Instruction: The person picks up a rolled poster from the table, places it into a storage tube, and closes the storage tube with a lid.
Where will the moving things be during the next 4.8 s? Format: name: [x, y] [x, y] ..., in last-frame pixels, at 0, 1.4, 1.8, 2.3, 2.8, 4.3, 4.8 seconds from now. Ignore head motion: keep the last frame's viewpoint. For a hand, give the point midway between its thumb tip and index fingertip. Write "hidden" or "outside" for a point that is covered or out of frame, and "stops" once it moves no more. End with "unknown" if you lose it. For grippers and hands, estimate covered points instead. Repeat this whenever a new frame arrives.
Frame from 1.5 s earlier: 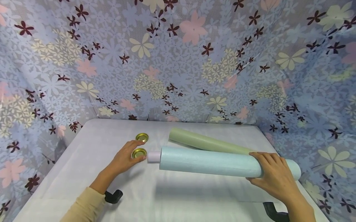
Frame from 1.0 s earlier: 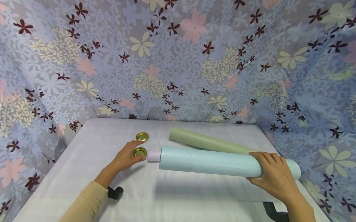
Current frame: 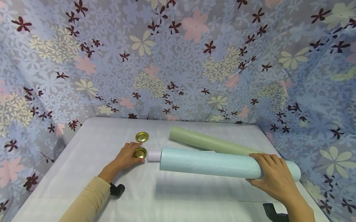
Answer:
round gold metal lid: [140, 154] [140, 153] [138, 152] [135, 148] [132, 148] [140, 157] [146, 156]
left hand: [148, 151] [147, 152] [146, 150] [144, 146] [143, 146] [148, 154] [154, 154]

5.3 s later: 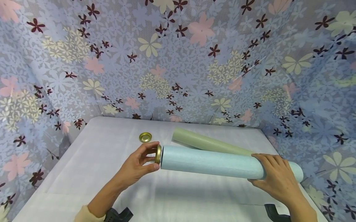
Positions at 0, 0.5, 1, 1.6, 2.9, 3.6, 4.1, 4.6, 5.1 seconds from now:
round gold metal lid: [159, 154] [161, 156] [160, 156] [160, 157] [160, 159] [162, 159] stops
left hand: [164, 153] [166, 155] [166, 155] [165, 155] [165, 158] [168, 158] stops

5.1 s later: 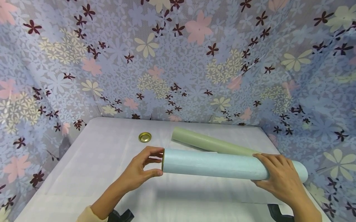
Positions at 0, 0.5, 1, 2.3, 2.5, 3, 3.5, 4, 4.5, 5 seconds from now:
light blue storage tube: [233, 166] [233, 166] [235, 167] [232, 167] [232, 167] [231, 167] [235, 171] [236, 181] [236, 189] [235, 192]
left hand: [169, 161] [168, 161] [170, 160] [168, 160] [166, 159] [173, 160] [186, 167] [191, 175] [191, 182] [190, 187]
right hand: [256, 167] [255, 167] [256, 167] [257, 167] [254, 169] [253, 169] [257, 172] [260, 182] [257, 189] [254, 193]

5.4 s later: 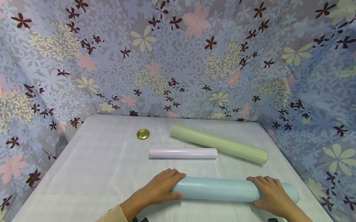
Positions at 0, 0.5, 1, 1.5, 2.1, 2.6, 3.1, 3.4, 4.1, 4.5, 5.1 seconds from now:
left hand: [189, 185] [188, 184] [187, 182] [187, 178] [186, 175] [184, 170] [181, 155] [181, 146] [179, 138] [178, 143] [176, 149]
right hand: [252, 190] [252, 190] [251, 191] [252, 186] [249, 180] [250, 175] [251, 159] [249, 149] [245, 136] [244, 133] [240, 140]

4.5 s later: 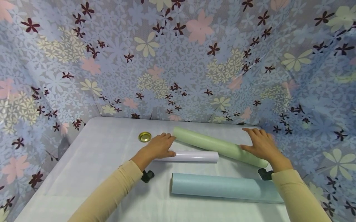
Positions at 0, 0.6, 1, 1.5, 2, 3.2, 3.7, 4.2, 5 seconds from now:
left hand: [180, 146] [178, 152] [178, 155] [177, 156] [176, 157] [175, 157] [175, 156] [174, 153] [171, 153]
right hand: [245, 137] [241, 144] [237, 148] [235, 150] [234, 151] [234, 152] [234, 151] [234, 149] [239, 146]

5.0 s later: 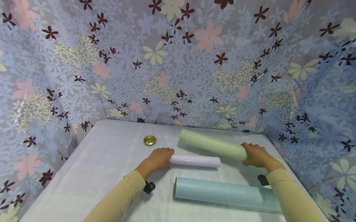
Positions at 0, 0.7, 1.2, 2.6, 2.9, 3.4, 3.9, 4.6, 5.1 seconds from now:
light green storage tube: [228, 149] [231, 146] [235, 143] [244, 140] [246, 140] [250, 140] [251, 141] [251, 144] [249, 144]
white rolled poster: [185, 160] [184, 157] [181, 154] [168, 147] [162, 146] [153, 143] [145, 140] [137, 138] [137, 138]
left hand: [177, 160] [175, 156] [172, 154] [155, 147] [149, 147] [140, 144] [131, 142] [125, 141] [126, 141]
right hand: [245, 154] [248, 150] [252, 148] [262, 145] [265, 145] [268, 145] [270, 146] stops

